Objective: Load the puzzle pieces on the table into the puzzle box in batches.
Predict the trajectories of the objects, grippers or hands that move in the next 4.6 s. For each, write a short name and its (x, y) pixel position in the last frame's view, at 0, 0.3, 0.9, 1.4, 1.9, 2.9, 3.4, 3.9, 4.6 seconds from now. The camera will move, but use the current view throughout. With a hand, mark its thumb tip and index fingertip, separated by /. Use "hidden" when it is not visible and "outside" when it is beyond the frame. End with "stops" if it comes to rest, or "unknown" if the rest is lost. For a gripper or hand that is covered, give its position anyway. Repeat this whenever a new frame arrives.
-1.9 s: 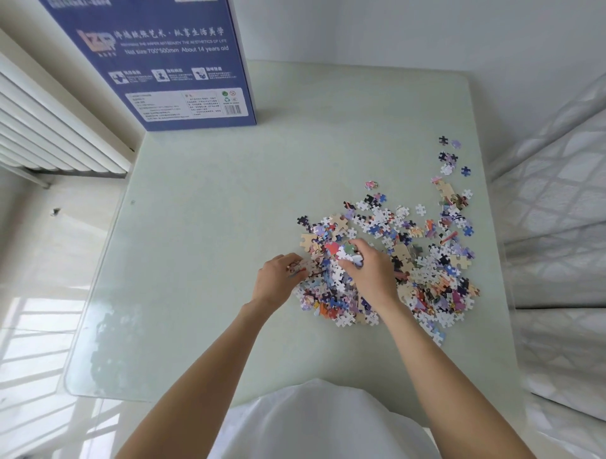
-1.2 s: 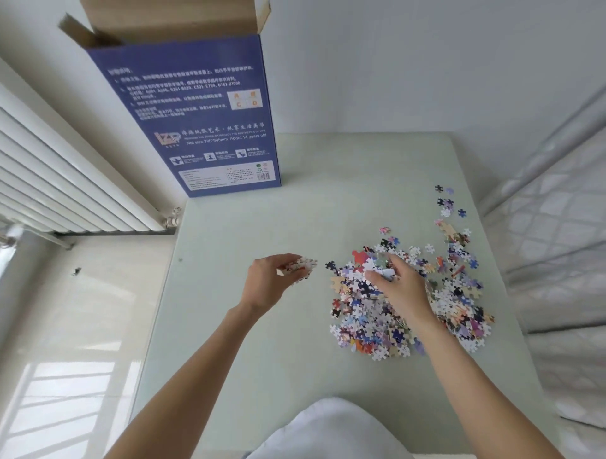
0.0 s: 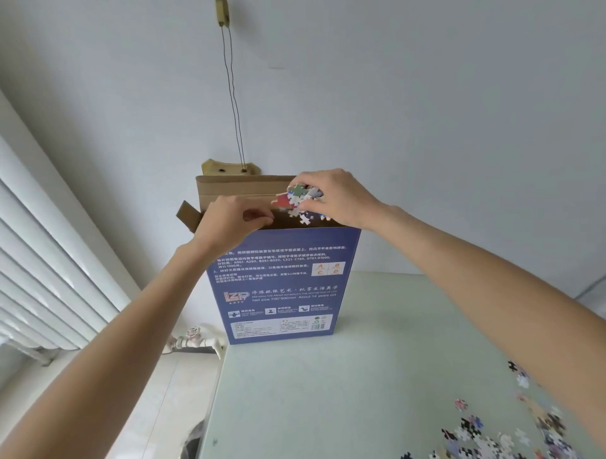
handful of puzzle pieces: (299, 197) (300, 211) hidden hidden hidden hidden hidden hidden hidden
left hand: (269, 220)/(271, 219) (271, 231)/(273, 230) (271, 230)/(274, 229) (336, 292)/(342, 284) outside/(421, 446) outside outside outside outside
right hand: (299, 204)/(291, 189) (291, 217)/(292, 214) (312, 217)/(289, 221) (394, 318)/(379, 311) outside outside outside outside outside

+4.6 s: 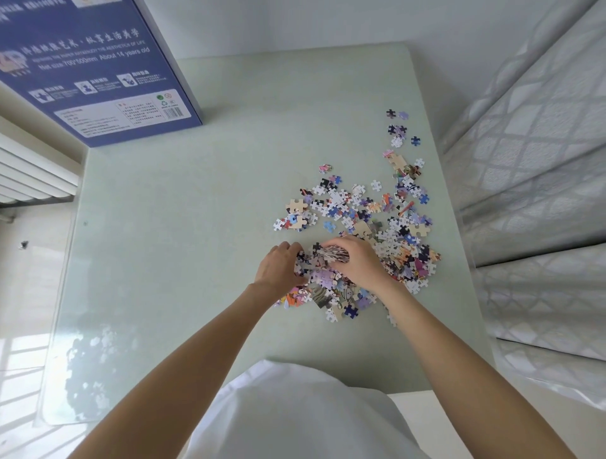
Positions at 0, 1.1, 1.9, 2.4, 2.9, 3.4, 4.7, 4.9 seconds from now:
handful of puzzle pieces: (303, 264) (237, 247) outside outside hidden hidden hidden hidden
handful of puzzle pieces: (333, 254) (311, 244) outside outside hidden hidden hidden hidden
dark puzzle piece: hidden hidden hidden outside outside outside (204, 211) (246, 233)
left hand: (309, 277)/(299, 249) (249, 246)/(240, 246) outside outside outside outside (191, 207)/(192, 204) (234, 230)/(237, 222)
right hand: (330, 262)/(322, 243) (301, 248)/(302, 231) outside outside outside outside (271, 221)/(279, 196) (282, 250)/(280, 230)

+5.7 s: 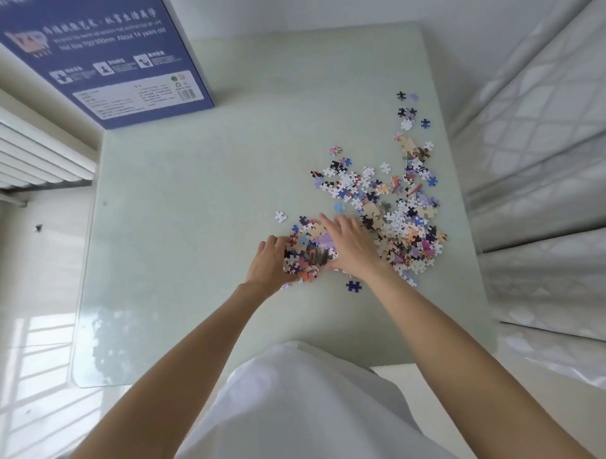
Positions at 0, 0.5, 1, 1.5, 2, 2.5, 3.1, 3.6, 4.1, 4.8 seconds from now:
handful of puzzle pieces: (294, 261) (295, 260) (293, 257) (287, 257) (263, 256) (148, 121) outside hidden hidden hidden
handful of puzzle pieces: (322, 251) (321, 244) (311, 246) (315, 245) (328, 232) (269, 138) outside outside hidden hidden
left hand: (300, 276)/(289, 238) (300, 271)/(290, 247) (298, 270)/(290, 253) (292, 265)/(290, 256) (272, 261)/(265, 257) (162, 132)/(157, 118) outside outside outside (275, 163)/(284, 158)
right hand: (322, 268)/(322, 212) (322, 255)/(322, 231) (307, 262)/(313, 225) (312, 250)/(312, 228) (319, 242)/(328, 241) (258, 146)/(265, 144) outside outside outside (329, 196)/(320, 187)

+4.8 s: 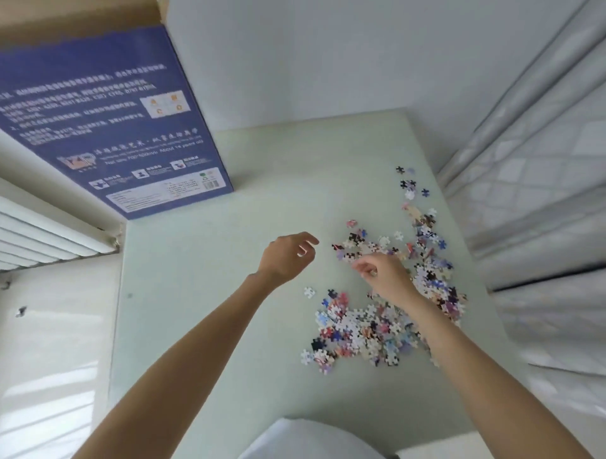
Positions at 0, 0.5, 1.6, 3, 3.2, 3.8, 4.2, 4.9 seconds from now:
pile of puzzle pieces: (393, 308) (403, 297) (393, 309) (346, 309) (349, 310) (344, 311) stops
left hand: (311, 250)/(318, 243) (365, 248)/(351, 224) (359, 288)/(352, 273) (356, 348)/(326, 314) (342, 326)/(322, 297) (324, 334)/(299, 312) (350, 336)/(311, 305) (337, 327)/(317, 310)
right hand: (361, 274)/(351, 265) (420, 205)/(419, 187) (422, 260)/(421, 240) (348, 301)/(357, 276) (369, 274)/(367, 257) (389, 279)/(384, 267) (353, 321)/(362, 281) (352, 315)/(357, 288)

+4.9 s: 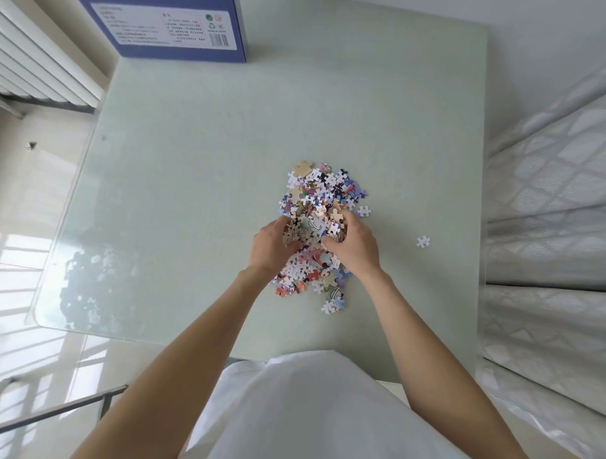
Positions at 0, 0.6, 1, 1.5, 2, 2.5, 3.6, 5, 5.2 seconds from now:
handful of puzzle pieces: (295, 232) (292, 226) (263, 218) (232, 178) (182, 103) outside hidden hidden hidden
handful of puzzle pieces: (330, 224) (325, 214) (325, 212) (325, 181) (269, 128) outside hidden hidden hidden
left hand: (301, 241)/(289, 219) (297, 236)/(299, 214) (271, 227)/(273, 210) (241, 188)/(246, 168) (192, 118)/(198, 92) outside outside (309, 224)/(304, 188) (302, 222)/(299, 195)
right hand: (321, 234)/(339, 211) (315, 221)/(335, 200) (320, 213)/(331, 197) (324, 183)/(329, 185) (268, 131)/(273, 131) outside outside (300, 214)/(318, 186) (307, 219)/(320, 197)

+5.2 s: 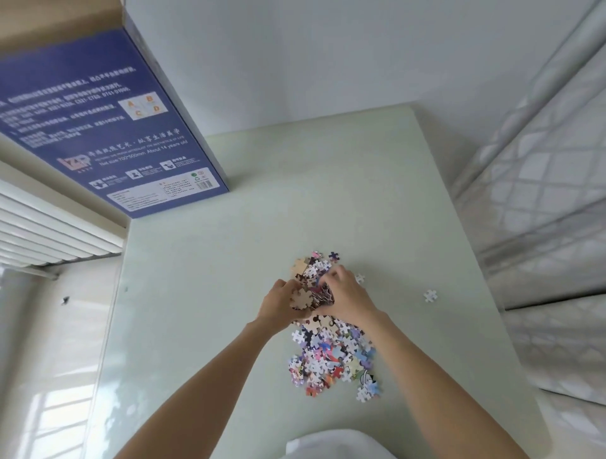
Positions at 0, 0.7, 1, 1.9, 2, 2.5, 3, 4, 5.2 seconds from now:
handful of puzzle pieces: (302, 298) (301, 298) (300, 299) (280, 286) (279, 287) (131, 152) outside hidden hidden
handful of puzzle pieces: (323, 294) (320, 297) (321, 296) (328, 286) (326, 286) (203, 148) outside hidden hidden
left hand: (311, 312)/(301, 287) (311, 307)/(307, 289) (307, 307)/(307, 290) (281, 292)/(280, 278) (280, 292)/(280, 278) (136, 162)/(135, 141) outside (1, 43)/(13, 35) (324, 270)/(318, 240)
right hand: (313, 308)/(320, 283) (317, 306)/(316, 283) (315, 306)/(314, 284) (318, 287)/(319, 280) (316, 287)/(316, 281) (188, 151)/(186, 143) outside (56, 32)/(38, 31) (413, 302)/(421, 286)

